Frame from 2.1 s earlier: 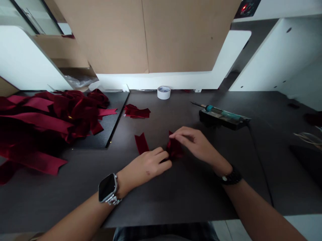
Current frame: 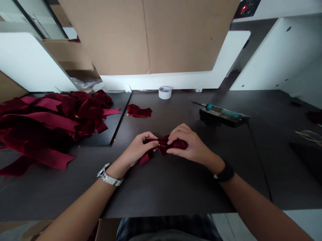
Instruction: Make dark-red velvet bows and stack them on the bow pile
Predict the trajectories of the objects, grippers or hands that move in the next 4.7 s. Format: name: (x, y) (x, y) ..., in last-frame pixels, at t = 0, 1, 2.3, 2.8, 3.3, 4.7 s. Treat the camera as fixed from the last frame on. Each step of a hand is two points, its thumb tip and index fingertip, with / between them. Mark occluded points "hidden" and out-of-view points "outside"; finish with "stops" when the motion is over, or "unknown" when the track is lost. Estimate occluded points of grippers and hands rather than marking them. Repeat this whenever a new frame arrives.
dark-red velvet bow: (162, 144) (164, 146) (152, 135) (145, 130) (127, 120) (129, 120)
teal and black heating tool: (223, 116) (223, 116) (223, 116) (222, 121) (219, 127) (207, 135)
left hand: (161, 142)/(157, 143) (164, 148)/(160, 150) (151, 134)/(148, 136) (144, 130)/(141, 131) (124, 121)/(122, 122) (128, 124)/(124, 125)
right hand: (166, 149)/(168, 144) (167, 145)/(169, 148) (204, 122)/(209, 126) unknown

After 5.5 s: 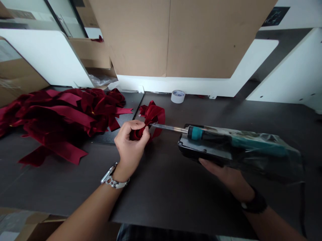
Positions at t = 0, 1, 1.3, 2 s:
dark-red velvet bow: (148, 123) (150, 123) (192, 168) (198, 174)
teal and black heating tool: (235, 149) (252, 125) (266, 125) (259, 126)
left hand: (147, 128)/(144, 129) (148, 131)/(149, 133) (190, 185)/(186, 190) (195, 182)/(201, 179)
right hand: (195, 158)/(195, 141) (231, 130)/(229, 123) (251, 122)/(246, 119) (238, 123)/(237, 120)

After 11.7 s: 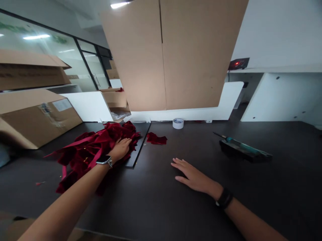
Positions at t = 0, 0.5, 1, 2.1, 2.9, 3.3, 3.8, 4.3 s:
dark-red velvet bow: hidden hidden hidden (98, 155) (75, 130) (143, 199) (176, 181) (176, 181)
left hand: (128, 146)/(133, 141) (112, 135)/(109, 128) unknown
right hand: (175, 178)/(171, 164) (175, 177)/(170, 165) (175, 177)/(170, 165) (175, 177)/(170, 165) (175, 177)/(170, 165) (176, 177)/(170, 166) (188, 156)/(185, 162) (182, 162)/(182, 169)

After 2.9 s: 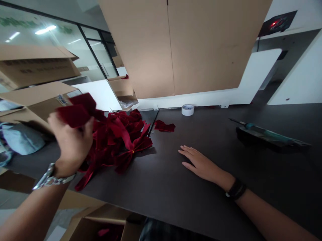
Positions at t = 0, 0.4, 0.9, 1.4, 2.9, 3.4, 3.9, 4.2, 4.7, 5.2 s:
dark-red velvet bow: (80, 117) (145, 184) (183, 167) stops
short dark-red velvet strip: hidden hidden hidden (170, 119) (186, 148) (188, 149) (188, 150) (191, 148) (190, 147) (194, 147)
left hand: (96, 120)/(90, 118) (145, 201)/(164, 157) (173, 128)/(175, 130) (168, 119)/(168, 124) (185, 151)/(185, 151) (186, 153)/(185, 153) (184, 151)/(184, 155) (186, 151)/(186, 155) (186, 151)/(185, 156) (180, 172)/(180, 163)
right hand: (182, 163)/(178, 151) (183, 163)/(177, 152) (196, 143)/(194, 149) (189, 149)/(189, 156) (189, 150)/(194, 153) (191, 148)/(196, 152) (192, 145)/(193, 149) (186, 153)/(190, 146) (191, 146)/(188, 151) (191, 151)/(192, 153)

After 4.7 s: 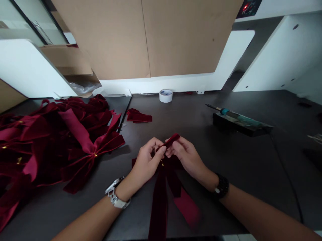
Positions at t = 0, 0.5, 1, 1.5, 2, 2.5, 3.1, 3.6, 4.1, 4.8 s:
dark-red velvet bow: (163, 165) (163, 164) (165, 158) (167, 156) (166, 155) (166, 154) (172, 159) (162, 153) (160, 152) (162, 154)
short dark-red velvet strip: (170, 142) (174, 141) (170, 148) (170, 149) (167, 147) (168, 145) (170, 146) hidden hidden hidden
left hand: (166, 147)/(165, 153) (160, 172)/(159, 161) (164, 162)/(162, 155) (169, 159)/(168, 147) (168, 163)/(164, 150) (166, 159)/(162, 150) (169, 161)/(177, 155) (162, 149)/(161, 150) (162, 146)/(160, 149) (166, 149)/(163, 153)
right hand: (172, 142)/(168, 147) (172, 148)/(173, 148) (167, 156)/(168, 155) (167, 157)/(172, 157) (167, 151)/(169, 153) (167, 148)/(171, 152) (168, 151)/(168, 153) (164, 164)/(162, 165) (166, 155)/(162, 157) (165, 153)/(167, 157)

